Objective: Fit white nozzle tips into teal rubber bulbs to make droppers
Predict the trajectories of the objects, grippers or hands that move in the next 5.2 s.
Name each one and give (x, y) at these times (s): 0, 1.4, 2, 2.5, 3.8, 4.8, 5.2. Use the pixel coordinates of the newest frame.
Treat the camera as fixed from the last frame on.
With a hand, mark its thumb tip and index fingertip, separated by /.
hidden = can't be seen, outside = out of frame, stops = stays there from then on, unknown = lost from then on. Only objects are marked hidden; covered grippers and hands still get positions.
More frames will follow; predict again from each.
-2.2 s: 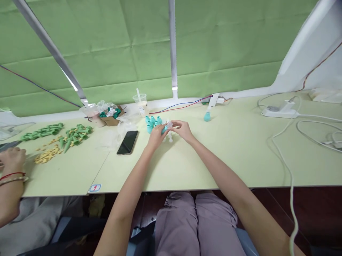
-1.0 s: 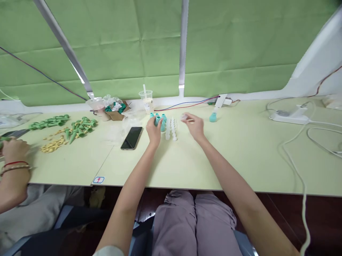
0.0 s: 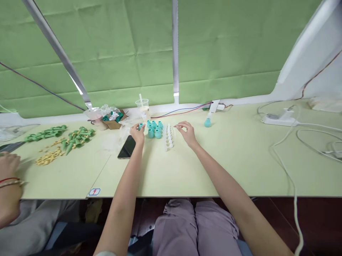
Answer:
teal rubber bulb: (207, 123) (207, 121) (178, 133) (171, 134) (143, 130) (145, 133) (145, 133)
white nozzle tip: (209, 116) hidden (184, 131) (189, 128) (191, 131) (183, 135) (180, 135)
left hand: (144, 124)/(141, 124) (142, 127)/(144, 124) (181, 136)/(180, 132) (174, 131)/(172, 130) (145, 133)/(142, 128) (183, 137)/(182, 134) (180, 135)/(179, 132)
right hand: (177, 126)/(174, 126) (206, 115)/(203, 113) (182, 131)/(183, 130) (188, 126)/(189, 127) (190, 129)/(193, 129) (180, 135)/(183, 134) (181, 133)/(180, 133)

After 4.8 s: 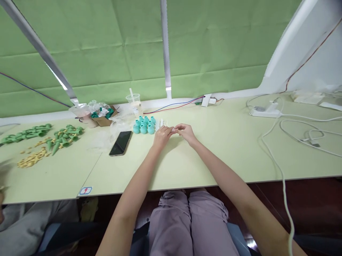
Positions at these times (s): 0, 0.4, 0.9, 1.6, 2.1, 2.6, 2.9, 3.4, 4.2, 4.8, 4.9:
white nozzle tip: (174, 130) (172, 130) (171, 129) (171, 127) (170, 127) (172, 126) (160, 124) (158, 126) stops
left hand: (175, 132)/(174, 129) (172, 131)/(171, 128) (171, 130)/(169, 127) (171, 129)/(169, 126) (170, 128)/(169, 126) (170, 129)/(170, 125) (159, 126)/(162, 122) (156, 126)/(159, 125) (159, 126)/(160, 127) stops
right hand: (172, 130)/(175, 129) (172, 128)/(172, 128) (172, 129)/(171, 128) (173, 127)/(172, 127) (172, 127)/(169, 125) (175, 125)/(173, 125) (177, 126)/(176, 128) (169, 131)/(167, 132) (166, 133)/(164, 133) stops

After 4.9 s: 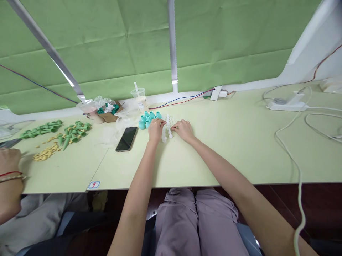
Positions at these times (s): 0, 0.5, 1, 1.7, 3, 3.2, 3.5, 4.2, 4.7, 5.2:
teal rubber bulb: (142, 124) (142, 124) (142, 124) (143, 125) (172, 125) (173, 125) (172, 126) (143, 119) (135, 122) (136, 125)
white nozzle tip: hidden hidden hidden (172, 134) (176, 120) (176, 120) (176, 121) (142, 111) hidden hidden
left hand: (165, 122)/(166, 123) (166, 122)/(166, 123) (170, 123)/(169, 125) (139, 124)/(132, 121) (175, 124)/(173, 119) (175, 125)/(175, 120) (175, 125)/(174, 121) (145, 116)/(142, 114) (137, 119)/(133, 118) (139, 123)/(134, 121)
right hand: (173, 128)/(171, 129) (174, 125)/(173, 126) (171, 127)/(169, 125) (173, 140)/(172, 138) (180, 120)/(177, 121) (180, 121)/(178, 121) (180, 120)/(177, 122) (182, 122)/(181, 123) (176, 130)/(175, 131) (177, 129)/(175, 128)

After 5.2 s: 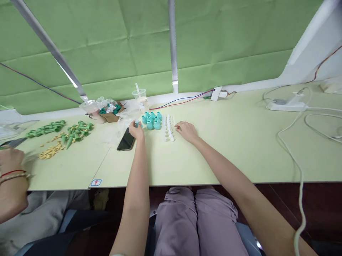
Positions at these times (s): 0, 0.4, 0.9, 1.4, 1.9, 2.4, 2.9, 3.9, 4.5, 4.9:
teal rubber bulb: (137, 124) (139, 125) (168, 122) (171, 121) (158, 119) (141, 123) stops
white nozzle tip: hidden hidden (173, 118) (176, 118) (191, 109) (164, 143) stops
left hand: (140, 123)/(135, 121) (141, 124)/(137, 121) (171, 123)/(171, 117) (174, 123)/(170, 121) (162, 117)/(159, 119) (141, 121)/(140, 121) (143, 123)/(140, 121) (132, 128)/(132, 124) (138, 129)/(138, 123) (142, 126)/(140, 123)
right hand: (177, 129)/(175, 128) (177, 127)/(175, 126) (174, 120)/(173, 117) (174, 119)/(174, 117) (189, 109)/(188, 107) (163, 143)/(160, 140) (165, 146)/(160, 141) (190, 123)/(187, 126) stops

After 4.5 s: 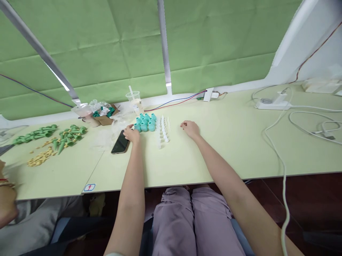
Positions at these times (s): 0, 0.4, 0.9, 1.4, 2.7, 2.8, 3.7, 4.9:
white nozzle tip: hidden hidden hidden hidden (160, 122) (160, 122) (166, 123) (169, 125)
left hand: (133, 132)/(133, 125) (136, 128)/(134, 126) (138, 127)/(135, 126) (137, 127)/(132, 123) (162, 123)/(163, 118) (162, 124)/(161, 118) (168, 125)/(165, 122) (169, 124)/(168, 123)
right hand: (183, 125)/(181, 127) (183, 125)/(180, 127) (159, 147)/(155, 140) (162, 138)/(160, 135) (170, 129)/(168, 128) (168, 130)/(166, 129) (167, 123)/(167, 123) (170, 124)/(171, 124)

